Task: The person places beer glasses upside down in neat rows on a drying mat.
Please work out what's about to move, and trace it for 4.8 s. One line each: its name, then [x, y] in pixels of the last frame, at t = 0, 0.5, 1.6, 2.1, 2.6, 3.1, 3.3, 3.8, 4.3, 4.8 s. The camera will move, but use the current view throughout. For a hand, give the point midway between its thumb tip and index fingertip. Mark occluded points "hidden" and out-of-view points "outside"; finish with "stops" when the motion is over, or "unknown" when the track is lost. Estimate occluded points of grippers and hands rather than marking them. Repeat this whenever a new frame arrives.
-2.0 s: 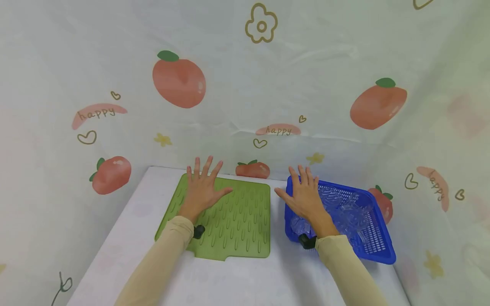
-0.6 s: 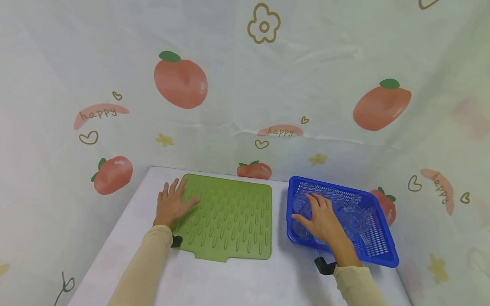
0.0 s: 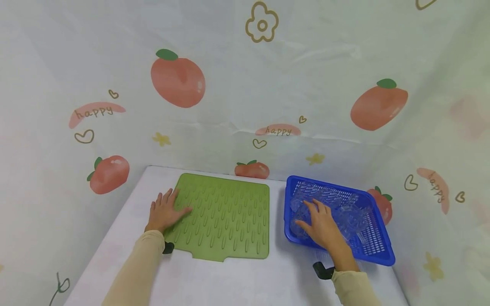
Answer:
clear glass beer mug: [305, 220] [305, 220] [306, 218] [306, 216] [307, 213] [307, 208] [306, 203] [295, 191] [283, 182] [273, 178]
right hand: [300, 213] [301, 215] [301, 211] [305, 208] [305, 206] [309, 202] [309, 199] [303, 190] [293, 181] [286, 179]

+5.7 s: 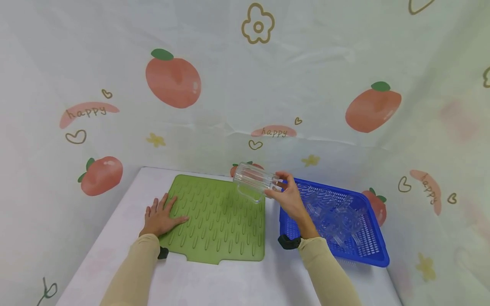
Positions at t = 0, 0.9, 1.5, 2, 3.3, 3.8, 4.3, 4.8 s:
clear glass beer mug: [256, 178] [243, 178] [235, 179] [226, 184] [214, 191] stops
left hand: [177, 208] [177, 208] [177, 209] [177, 209] [178, 208] [179, 188] [191, 177] [194, 177]
right hand: [269, 183] [256, 181] [247, 180] [238, 186] [225, 190] stops

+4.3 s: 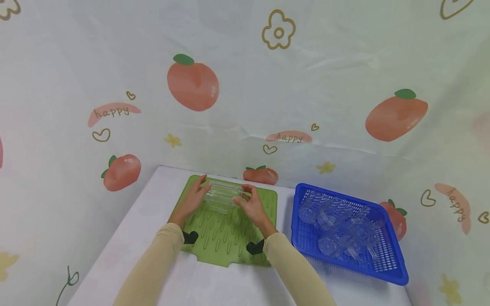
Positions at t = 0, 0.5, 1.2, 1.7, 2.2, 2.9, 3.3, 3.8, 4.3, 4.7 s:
clear glass beer mug: [224, 193] [223, 193] [222, 194] [221, 192] [216, 191] [204, 183] [202, 180] stops
right hand: [236, 194] [234, 193] [231, 193] [233, 194] [232, 197] [231, 199] [237, 198] [252, 195] [265, 194] [274, 196]

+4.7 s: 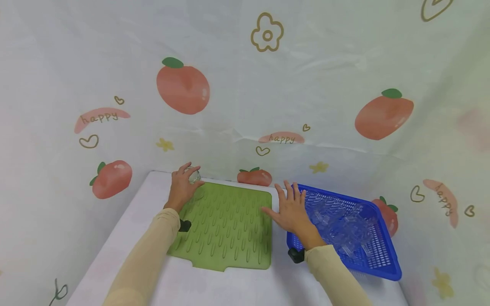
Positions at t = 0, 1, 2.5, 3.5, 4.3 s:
left hand: [198, 176] [197, 176] [186, 192] [188, 213] [189, 215]

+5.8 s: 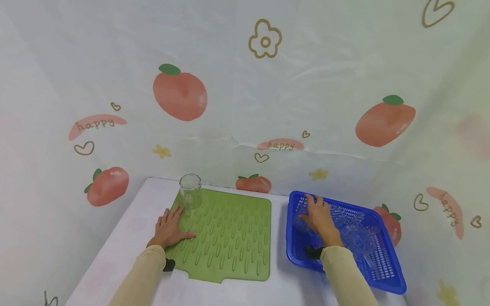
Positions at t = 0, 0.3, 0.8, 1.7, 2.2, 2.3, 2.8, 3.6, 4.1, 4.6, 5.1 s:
clear glass beer mug: [306, 215] [306, 215] [307, 212] [307, 209] [305, 204] [304, 202] [293, 199] [276, 201] [263, 201] [251, 205] [244, 208]
right hand: [303, 206] [303, 205] [304, 203] [306, 200] [308, 197] [306, 197] [298, 195] [286, 196] [274, 197] [262, 200] [255, 202]

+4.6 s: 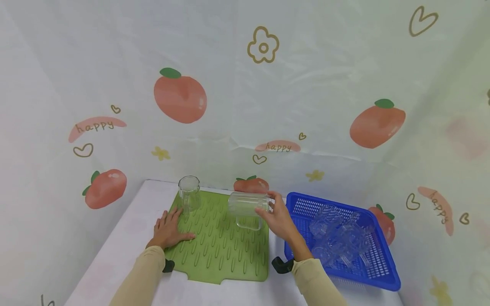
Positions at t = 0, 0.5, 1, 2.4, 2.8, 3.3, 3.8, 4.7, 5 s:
clear glass beer mug: [250, 205] [243, 208] [238, 212] [236, 218] [235, 219] [230, 218] stops
right hand: [260, 200] [254, 202] [250, 205] [247, 214] [247, 214] [243, 213] stops

